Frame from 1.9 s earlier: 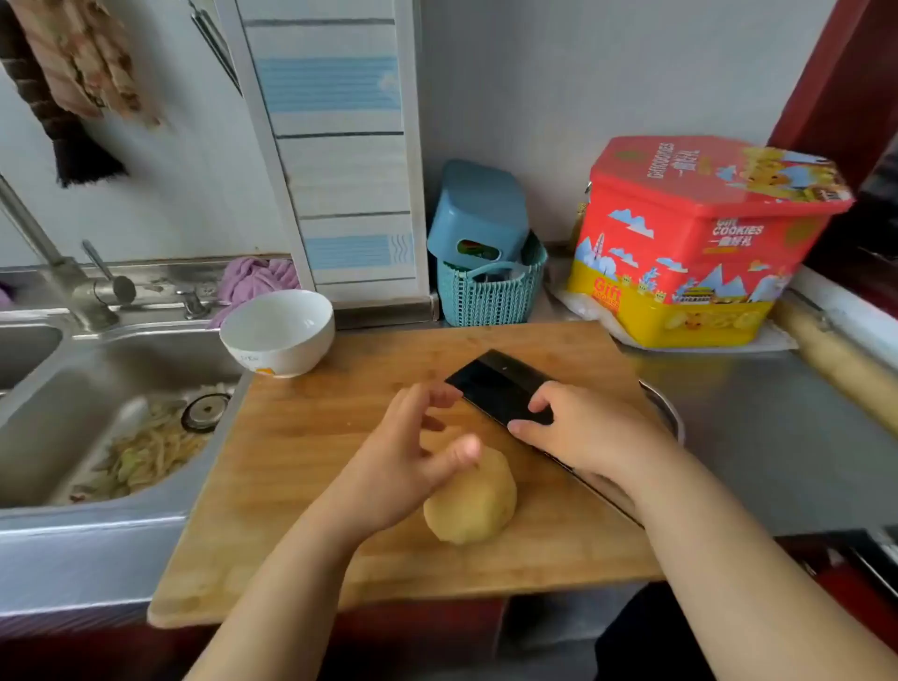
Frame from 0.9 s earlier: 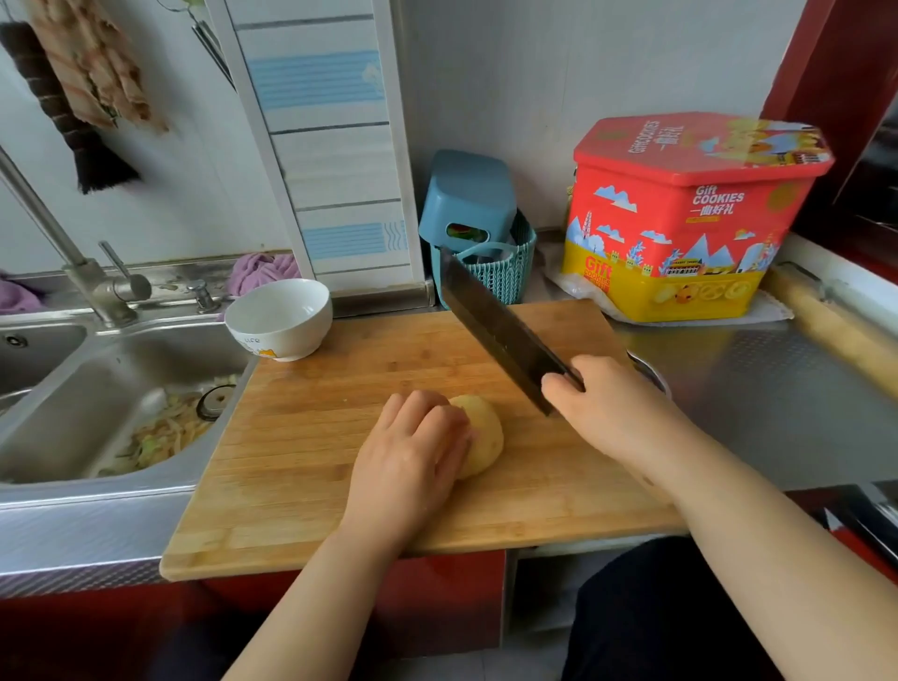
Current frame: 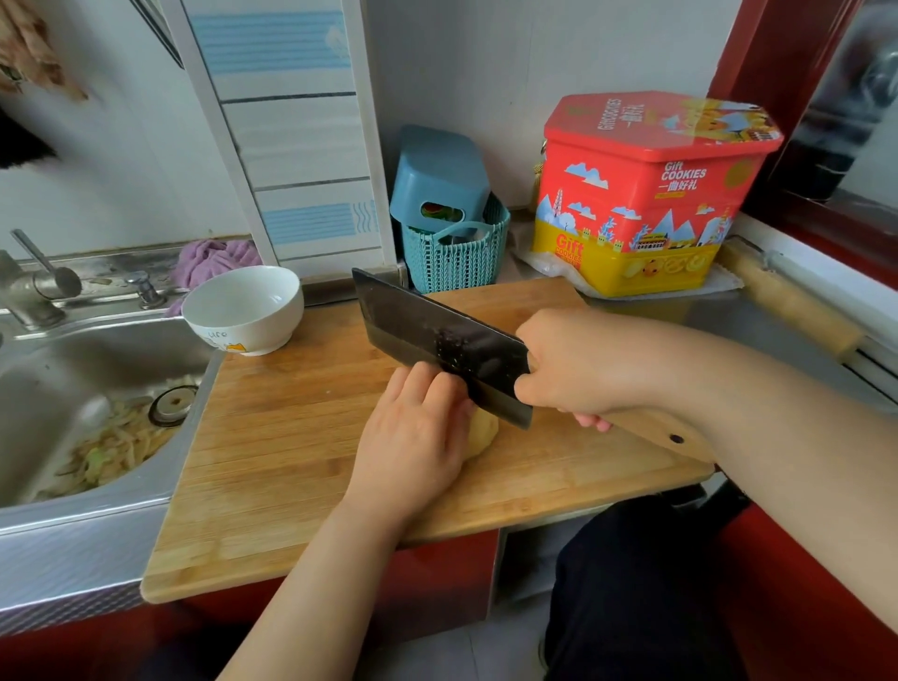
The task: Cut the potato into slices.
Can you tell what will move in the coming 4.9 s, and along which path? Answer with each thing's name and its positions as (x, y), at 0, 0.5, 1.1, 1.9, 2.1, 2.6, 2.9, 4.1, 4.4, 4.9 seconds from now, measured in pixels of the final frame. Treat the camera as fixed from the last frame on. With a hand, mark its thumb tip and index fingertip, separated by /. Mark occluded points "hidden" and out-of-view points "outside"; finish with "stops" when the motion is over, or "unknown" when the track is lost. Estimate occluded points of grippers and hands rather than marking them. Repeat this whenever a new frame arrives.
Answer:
cleaver with wooden handle: (456, 351) (464, 379) (481, 321) (507, 346) (504, 343) (458, 361) (457, 338) (449, 351) (458, 363) (454, 361)
rounded potato end piece: hidden hidden (500, 375) (503, 356) (504, 352) (505, 340) stops
left hand: (463, 398)/(455, 396) (462, 401)/(455, 398) (451, 382)/(456, 366) (487, 441)/(462, 365) (486, 423)/(448, 376) (450, 389)/(450, 384) (449, 388)/(449, 383) (447, 390)/(448, 385) (448, 389)/(447, 388) (441, 390)/(439, 390)
right hand: (520, 372)/(537, 382) (529, 421)/(538, 425) (541, 351)/(550, 356) (561, 366)/(566, 367) (555, 366)/(563, 369) (518, 384)/(531, 389) (525, 361)/(536, 364) (516, 382)/(523, 385) (526, 401)/(537, 406) (527, 387)/(535, 395)

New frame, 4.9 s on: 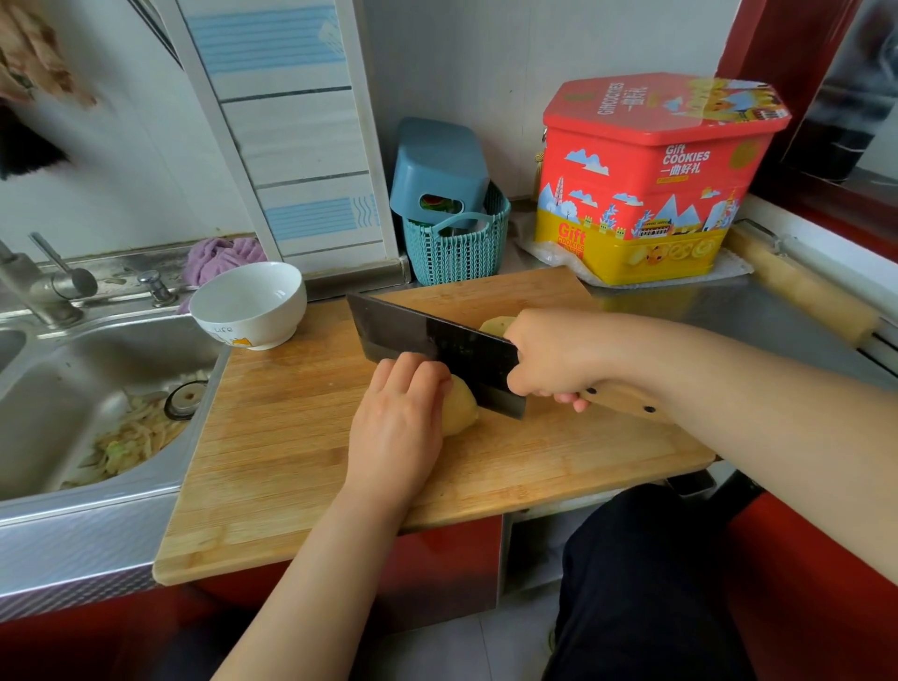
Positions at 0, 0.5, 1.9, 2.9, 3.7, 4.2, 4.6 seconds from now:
cleaver with wooden handle: (449, 351) (445, 324) (453, 353) (440, 331) (440, 363) (445, 353) (435, 334)
right hand: (522, 376)/(529, 383) (523, 353)/(537, 358) (514, 389)/(520, 390) (510, 366)/(514, 370) (507, 398)/(517, 412) (511, 386)/(520, 395) (508, 368)/(520, 374)

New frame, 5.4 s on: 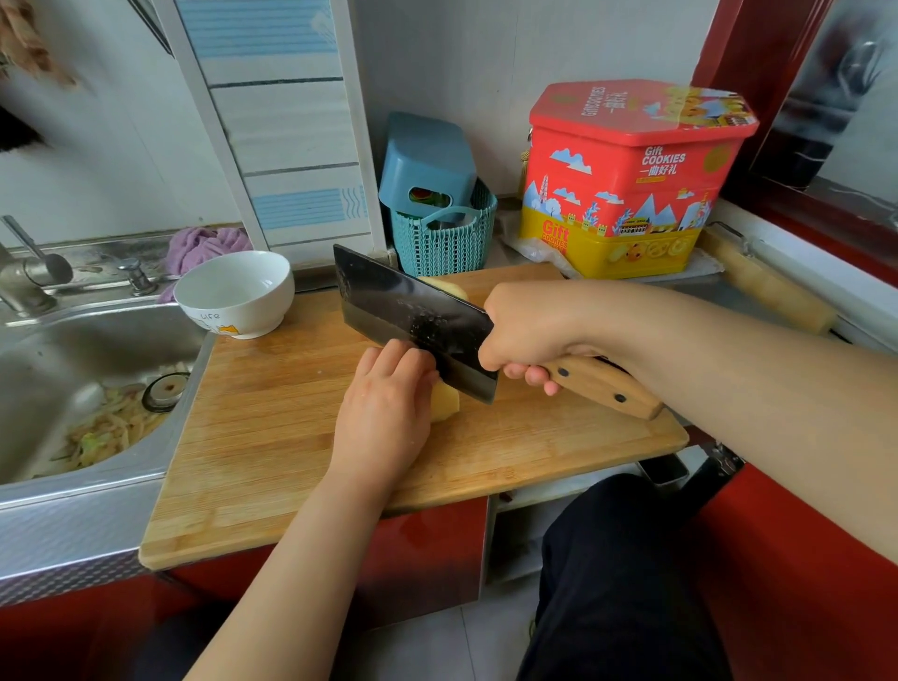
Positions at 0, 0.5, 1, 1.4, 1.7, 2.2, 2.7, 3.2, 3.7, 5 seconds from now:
cleaver with wooden handle: (428, 320) (426, 349) (438, 338) (428, 315) (427, 320) (422, 351) (432, 347) (429, 324) (423, 319) (438, 334)
right hand: (494, 357)/(496, 354) (489, 384)/(496, 394) (495, 377)/(501, 380) (499, 357)/(506, 358) (495, 356)/(498, 360) (483, 389)/(488, 394) (484, 386)/(495, 388) (486, 359)/(499, 360) (485, 355)/(492, 356) (488, 373)/(499, 377)

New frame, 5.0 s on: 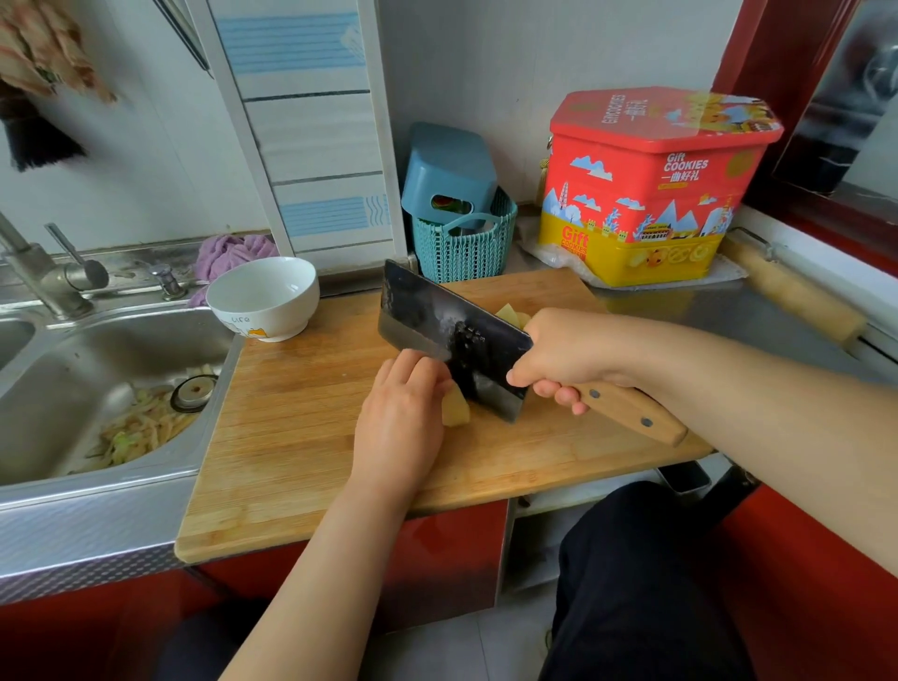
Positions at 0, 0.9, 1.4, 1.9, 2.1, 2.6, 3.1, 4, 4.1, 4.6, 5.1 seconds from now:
cleaver with wooden handle: (463, 338) (444, 331) (442, 355) (451, 332) (444, 329) (444, 325) (443, 324) (435, 328) (435, 330) (434, 342) (436, 355)
right hand: (512, 377)/(524, 380) (506, 362)/(513, 363) (498, 396)/(505, 401) (504, 368)/(517, 376) (503, 366)/(516, 367) (502, 360)/(514, 361) (497, 361)/(508, 360) (494, 360)/(499, 351) (493, 360)/(500, 357) (487, 374)/(493, 373) (489, 398)/(495, 399)

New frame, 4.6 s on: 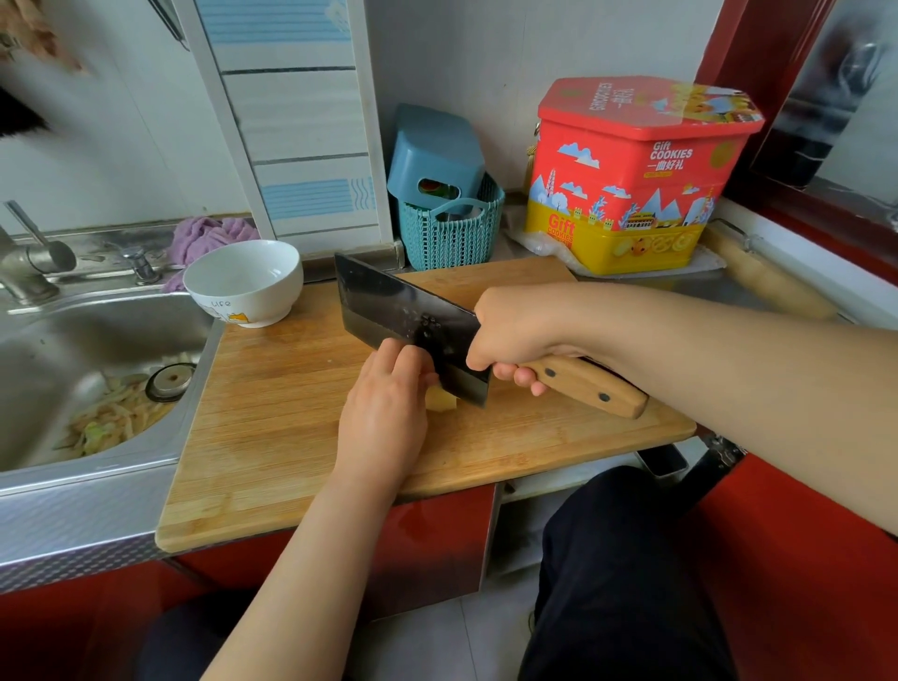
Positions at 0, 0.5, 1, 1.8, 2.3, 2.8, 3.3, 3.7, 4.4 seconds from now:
cleaver with wooden handle: (424, 326) (425, 340) (434, 341) (430, 303) (444, 274) (423, 321) (408, 342) (402, 334) (397, 336)
peeled potato: (436, 397) (436, 400) (427, 387) (427, 389) (419, 385) (394, 395) (404, 401) stops
left hand: (423, 374)/(419, 373) (430, 378)/(423, 366) (442, 392)/(431, 363) (416, 374)/(412, 364) (428, 386)/(413, 357) (409, 372)/(392, 361) (399, 388)/(398, 384) (398, 387)/(402, 382) (389, 390)/(398, 384)
right hand: (476, 358)/(483, 357) (478, 382)/(484, 383) (480, 375)/(492, 378) (483, 342)/(504, 349) (494, 319)/(507, 319) (473, 358)/(485, 366) (468, 373)/(471, 378) (464, 362)/(475, 368) (461, 368)/(465, 373)

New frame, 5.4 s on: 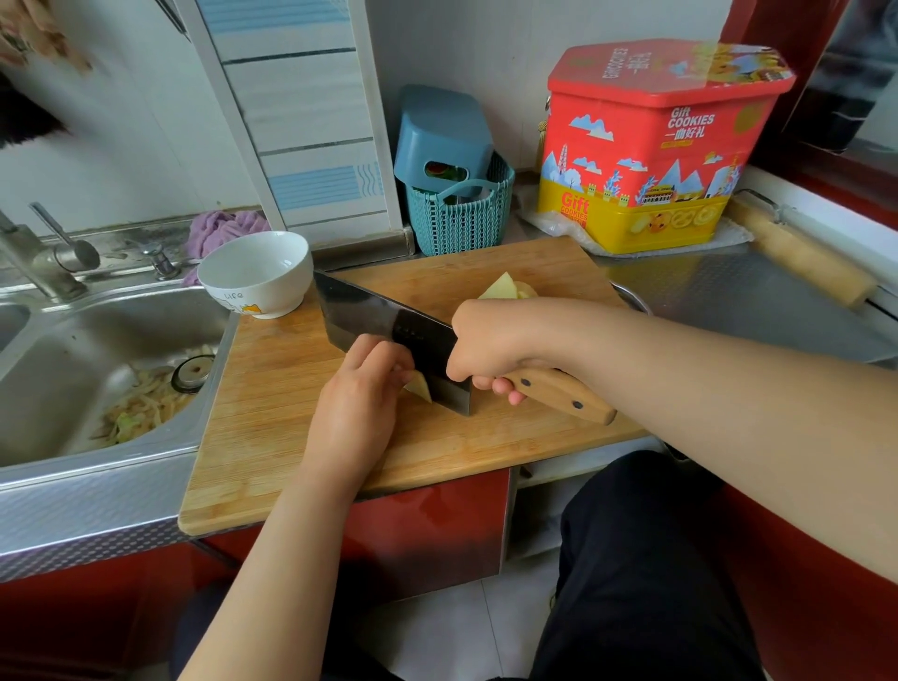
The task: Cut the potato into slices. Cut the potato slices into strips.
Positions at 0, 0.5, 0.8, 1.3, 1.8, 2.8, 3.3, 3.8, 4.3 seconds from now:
cleaver with wooden handle: (404, 337) (410, 341) (426, 310) (435, 278) (432, 291) (421, 341) (456, 283) (432, 287) (434, 275)
peeled potato: (415, 385) (409, 382) (408, 380) (408, 384) (408, 404) (410, 406) (410, 405) (410, 404) (399, 405)
thin potato slice: hidden hidden hidden hidden (449, 291) (436, 339) (472, 282) (450, 289) hidden
left hand: (399, 373)/(404, 367) (423, 374)/(408, 364) (437, 385)/(408, 363) (427, 396)/(418, 373) (423, 401)/(405, 388) (432, 224)/(431, 227) (421, 381)/(418, 380) (427, 428)/(418, 377) (418, 412)/(431, 377)
right hand: (461, 365)/(467, 371) (459, 374)/(458, 361) (472, 344)/(475, 333) (489, 322)/(485, 296) (489, 323)/(509, 300) (497, 367)/(510, 331) (511, 314)/(533, 296) (494, 347)/(518, 315) (478, 322)/(489, 296)

